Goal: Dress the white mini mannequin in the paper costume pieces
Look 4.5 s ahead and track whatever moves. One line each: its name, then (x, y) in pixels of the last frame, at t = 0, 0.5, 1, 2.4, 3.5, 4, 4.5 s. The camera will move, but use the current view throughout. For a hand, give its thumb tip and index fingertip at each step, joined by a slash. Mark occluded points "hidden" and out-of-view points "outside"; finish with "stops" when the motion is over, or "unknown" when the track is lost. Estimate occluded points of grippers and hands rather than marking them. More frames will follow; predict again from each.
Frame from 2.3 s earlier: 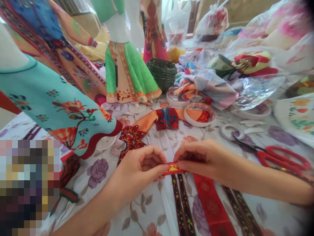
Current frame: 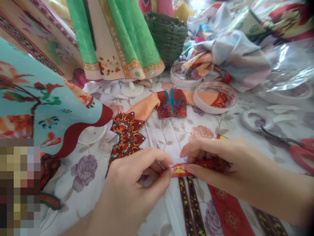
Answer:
red costume belt with hanging ribbons: (221, 195) (221, 196) (221, 196) (223, 199) (219, 192) (222, 195) (215, 187)
left hand: (169, 169)/(175, 173) (167, 169)/(175, 174) (167, 168)/(174, 175) (165, 166)/(172, 174) (172, 183)/(176, 177) (180, 171)/(176, 186) (186, 172)/(178, 161)
right hand: (187, 166)/(184, 165) (187, 167)/(180, 162) (186, 167)/(181, 163) (188, 166)/(183, 163) (188, 154)/(182, 153) (199, 140)/(191, 143) (231, 143)/(218, 141)

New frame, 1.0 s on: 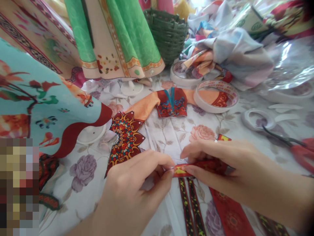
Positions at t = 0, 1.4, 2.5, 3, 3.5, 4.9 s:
red costume belt with hanging ribbons: (222, 197) (225, 200) (220, 193) (223, 196) (216, 188) hidden
left hand: (167, 169)/(174, 175) (165, 167)/(172, 175) (172, 183)/(176, 177) (181, 172)/(176, 186) (186, 172)/(178, 161) unknown
right hand: (187, 167)/(181, 163) (189, 166)/(184, 163) (189, 154)/(182, 152) (199, 139)/(192, 142) (232, 143)/(219, 140) unknown

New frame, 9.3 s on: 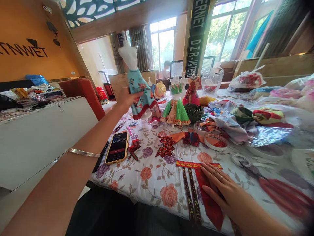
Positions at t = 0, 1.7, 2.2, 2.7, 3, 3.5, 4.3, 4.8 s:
white mini mannequin in light blue floral skirt: hidden hidden hidden hidden (139, 100) (147, 108) (151, 108) (151, 108)
clear rhinestone sticker sheet: hidden (165, 137) (168, 136) (171, 136) (187, 138) (209, 146) (209, 152) (211, 152)
right hand: (208, 188)/(198, 169) (170, 136)/(170, 135) (174, 130)/(169, 134) (183, 134)/(175, 133) (205, 140)/(196, 135) (232, 149)/(224, 142) (242, 161)/(231, 155) (249, 168)/(231, 160)

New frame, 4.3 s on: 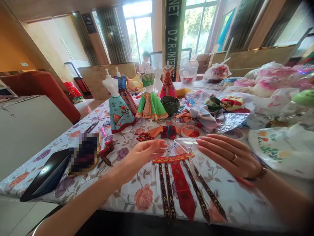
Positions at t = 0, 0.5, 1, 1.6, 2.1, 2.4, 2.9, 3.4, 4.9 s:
clear rhinestone sticker sheet: (180, 148) (180, 149) (181, 152) (182, 157) (183, 159) (183, 159) (175, 153) (169, 158) (165, 178)
left hand: (160, 139)/(166, 143) (166, 150)/(167, 150) (168, 158)/(171, 156) (182, 200)/(190, 180) (188, 201)/(192, 186) (182, 186)/(190, 183) (163, 167)/(159, 168) (160, 161)/(154, 164) (154, 175)/(155, 171)
right hand: (209, 153)/(198, 149) (215, 160)/(199, 155) (211, 162)/(197, 157) (208, 161)/(195, 159) (207, 161)/(196, 159) (208, 161)/(195, 159) (198, 158)/(189, 155) (188, 161)/(181, 156) (157, 166)/(160, 164)

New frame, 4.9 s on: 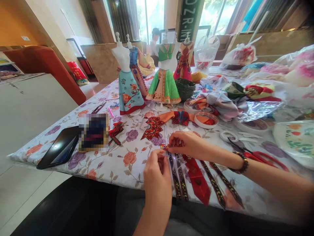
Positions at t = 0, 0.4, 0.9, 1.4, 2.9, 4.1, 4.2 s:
left hand: (165, 157)/(166, 153) (168, 159)/(169, 155) (168, 160)/(171, 159) (168, 162)/(171, 163) (167, 161)/(169, 162) (158, 153)/(159, 155) (156, 152)/(157, 154)

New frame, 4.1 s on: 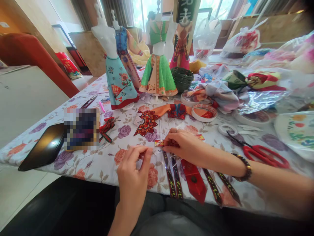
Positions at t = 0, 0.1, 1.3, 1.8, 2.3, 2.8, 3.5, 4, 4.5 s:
left hand: (150, 150)/(151, 153) (148, 150)/(149, 152) (154, 148)/(153, 152) (154, 150)/(158, 150) (149, 152)/(154, 150) (151, 159)/(157, 151) (163, 159)/(163, 157) (159, 158)/(162, 159) (157, 154)/(159, 157)
right hand: (163, 147)/(166, 149) (163, 147)/(166, 149) (164, 156)/(165, 148) (164, 157)/(164, 149) (164, 156)/(164, 149) (164, 157)/(163, 150) (162, 150)/(162, 151) stops

